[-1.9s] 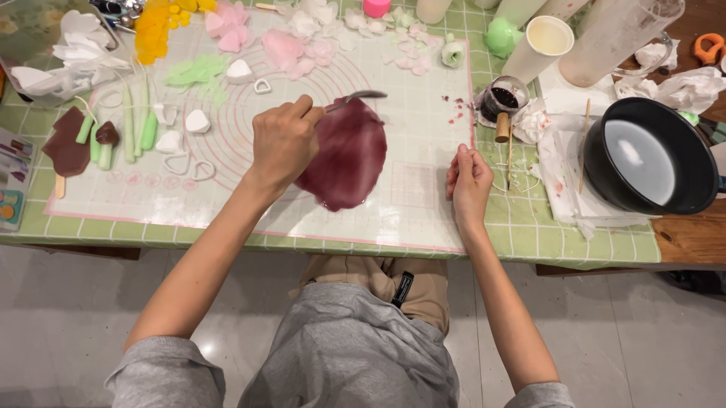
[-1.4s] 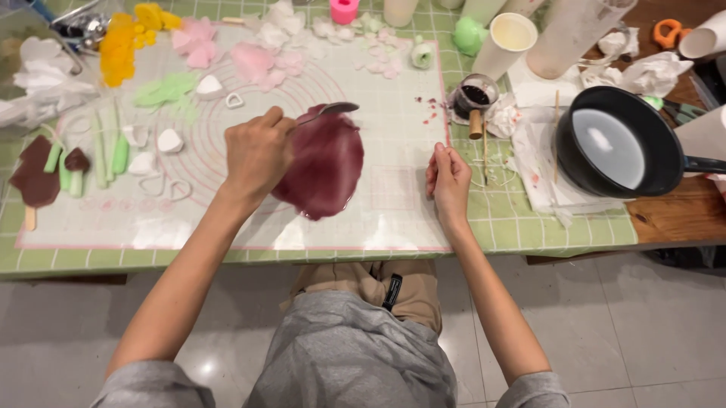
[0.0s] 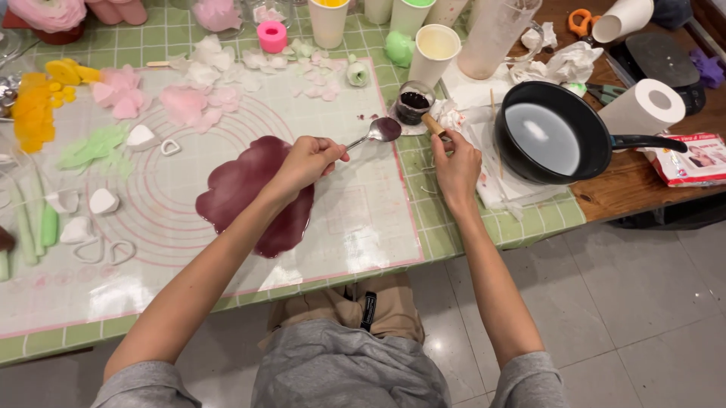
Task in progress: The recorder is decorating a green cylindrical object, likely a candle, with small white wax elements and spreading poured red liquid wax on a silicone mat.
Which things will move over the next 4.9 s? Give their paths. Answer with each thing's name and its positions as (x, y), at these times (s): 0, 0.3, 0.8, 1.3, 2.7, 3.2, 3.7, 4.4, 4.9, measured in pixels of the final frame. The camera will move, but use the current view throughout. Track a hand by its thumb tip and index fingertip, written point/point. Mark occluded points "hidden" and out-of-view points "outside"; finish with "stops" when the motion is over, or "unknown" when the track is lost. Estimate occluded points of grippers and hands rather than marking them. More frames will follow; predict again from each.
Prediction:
metal spoon: (361, 139) (373, 144) (387, 160) (403, 181) stops
pale green wax flower candle: (357, 73) (357, 73) (357, 73) hidden (403, 139) (409, 136) (405, 132) stops
small white wax petal: hidden hidden hidden hidden (281, 54) (281, 54) (278, 57) (335, 10) (574, 93)
left hand: (344, 150)/(346, 163) (360, 152)/(364, 166) (381, 176)/(380, 164) (354, 87)/(371, 65) (373, 143)/(405, 95) (375, 139)/(398, 102) (269, 56)/(274, 48) (329, 18)/(338, 7) (557, 91)/(553, 85)
right hand: (435, 136)/(444, 128) (436, 137)/(445, 130) (431, 140)/(442, 134) (410, 147)/(414, 128) (391, 151)/(421, 119) (395, 147)/(418, 120) (407, 139)/(400, 131) (394, 146)/(413, 117) (398, 154)/(416, 135)

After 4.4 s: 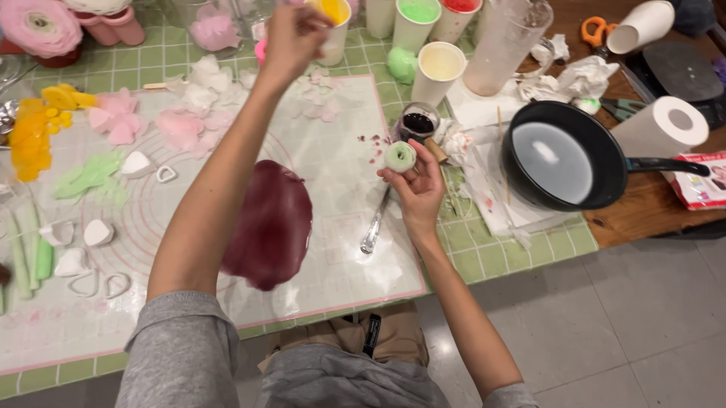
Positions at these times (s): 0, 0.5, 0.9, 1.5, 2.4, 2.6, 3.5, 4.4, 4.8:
pale green wax flower candle: (399, 156) (398, 154) (410, 156) (418, 152) (420, 166) (421, 170) (411, 174) stops
small white wax petal: (326, 31) (582, 124) hidden hidden (513, 129) (402, 128) (413, 163) stops
left hand: (321, 35)/(331, 25) (564, 115)/(559, 108) (536, 147)/(545, 148) (539, 150)/(547, 148) (494, 119)/(494, 110) (398, 116)/(394, 111) (404, 158)/(410, 153) stops
right hand: (390, 171)/(410, 141) (395, 177)/(414, 156) (401, 170)/(414, 150) (420, 163)/(415, 147) (413, 178)/(438, 150) (409, 180)/(432, 156) (400, 187)/(428, 164) (398, 189)/(414, 158) (400, 187)/(415, 160)

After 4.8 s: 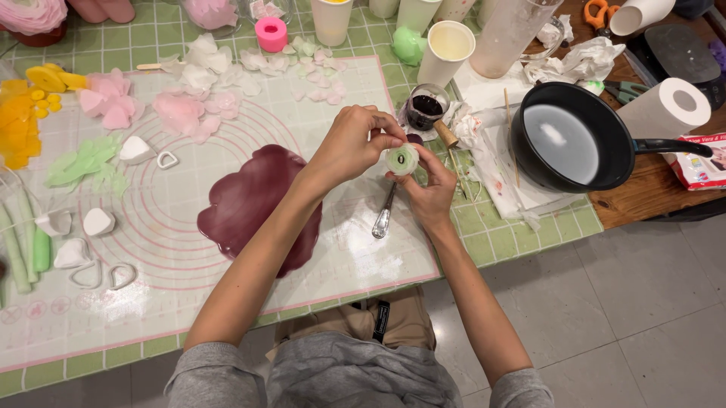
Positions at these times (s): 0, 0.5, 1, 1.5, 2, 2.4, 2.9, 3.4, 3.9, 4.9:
pale green wax flower candle: (402, 159) (411, 154) (412, 153) (421, 147) (426, 147) (418, 151) stops
left hand: (396, 144)/(401, 136) (396, 133)/(412, 118) (403, 135)/(404, 126) (404, 117)/(395, 116) (410, 146)/(424, 128) (420, 179)/(431, 123) (426, 171)/(431, 130) (427, 172)/(433, 130) (427, 170)/(431, 127) (418, 171)/(429, 132)
right hand: (392, 171)/(407, 144) (398, 165)/(410, 135) (398, 166)/(411, 138) (403, 161)/(429, 124) (410, 160)/(437, 137) (402, 165)/(434, 136) (417, 162)/(440, 146) (415, 163)/(440, 146) (414, 161)/(435, 133) (411, 163)/(430, 133)

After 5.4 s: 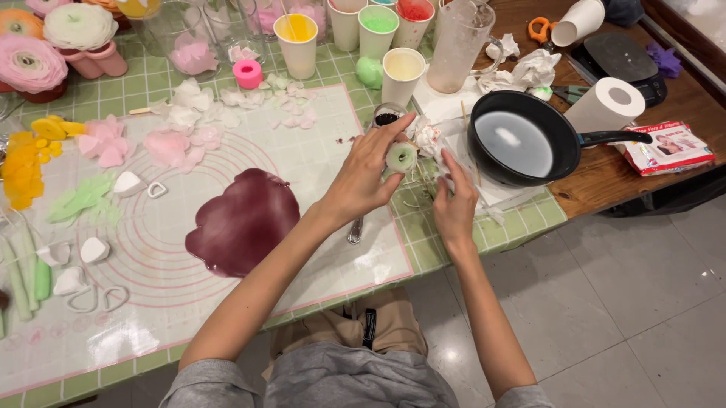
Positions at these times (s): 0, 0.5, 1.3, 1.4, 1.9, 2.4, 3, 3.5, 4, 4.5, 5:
pale green wax flower candle: (400, 158) (412, 159) (398, 165) (398, 166) (407, 165) (403, 165) (399, 164) (413, 167) (416, 164) (415, 165) (411, 169)
small white wax petal: (253, 99) (253, 99) (248, 96) (248, 95) (411, 74) hidden hidden (506, 110) (414, 138) (415, 148) (410, 152)
left hand: (399, 179)/(410, 114) (412, 182)/(414, 122) (245, 100)/(249, 92) (245, 96)/(248, 88) (402, 75)/(405, 63) (501, 131)/(504, 129) (490, 138)/(496, 135) (495, 111)/(492, 108) (411, 137)/(407, 135) (416, 149)/(416, 146) (411, 154)/(410, 150)
right hand: (440, 180)/(445, 149) (405, 170)/(414, 143) (385, 179)/(402, 147) (384, 179)/(401, 147) (394, 179)/(412, 154) (401, 182)/(411, 170) (401, 183)/(403, 180) (399, 178)/(423, 159) (401, 175)/(424, 154) (403, 177)/(424, 142) (398, 181)/(413, 154)

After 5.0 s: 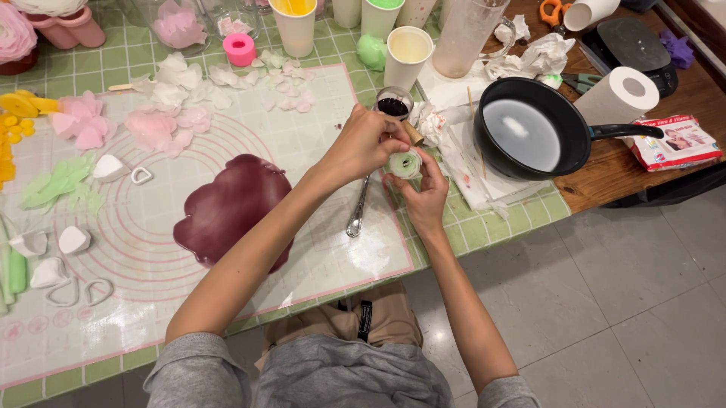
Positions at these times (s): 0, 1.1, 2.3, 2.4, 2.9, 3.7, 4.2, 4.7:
small white wax petal: (222, 77) (222, 77) (222, 77) (222, 77) (222, 77) hidden hidden (235, 58)
left hand: (406, 149)/(404, 144) (409, 184)/(408, 147) (408, 191)/(413, 148) (408, 190)/(413, 147) (407, 188)/(410, 142) (214, 66)/(225, 60) (215, 64)/(218, 59) (221, 57)/(220, 50)

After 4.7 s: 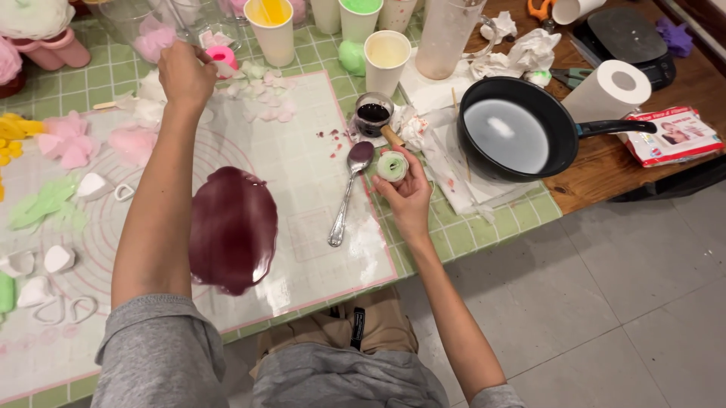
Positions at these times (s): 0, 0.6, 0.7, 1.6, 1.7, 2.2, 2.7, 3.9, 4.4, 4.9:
pale green wax flower candle: (392, 165) (387, 165) (386, 166) (378, 154) (382, 156) (398, 166) (394, 169) (386, 179) (382, 179) (380, 177)
small white wax petal: (223, 69) (301, 46) (382, 49) (400, 78) (403, 82) (417, 104) (376, 157) (369, 168) hidden hidden
left hand: (209, 69)/(208, 62) (292, 36)/(287, 29) (368, 36)/(362, 28) (480, 118)/(491, 117) (484, 117)/(493, 116) (414, 94)/(410, 87) (384, 152)/(386, 146) (386, 172)/(382, 163) (384, 200)/(385, 161) (384, 195)/(383, 156)
right hand: (377, 179)/(394, 147) (375, 181)/(390, 149) (376, 181)/(388, 154) (384, 180)/(387, 174) (383, 182)/(390, 174) (380, 179)/(405, 155) (376, 180)/(402, 156) (372, 188)/(389, 160) stops

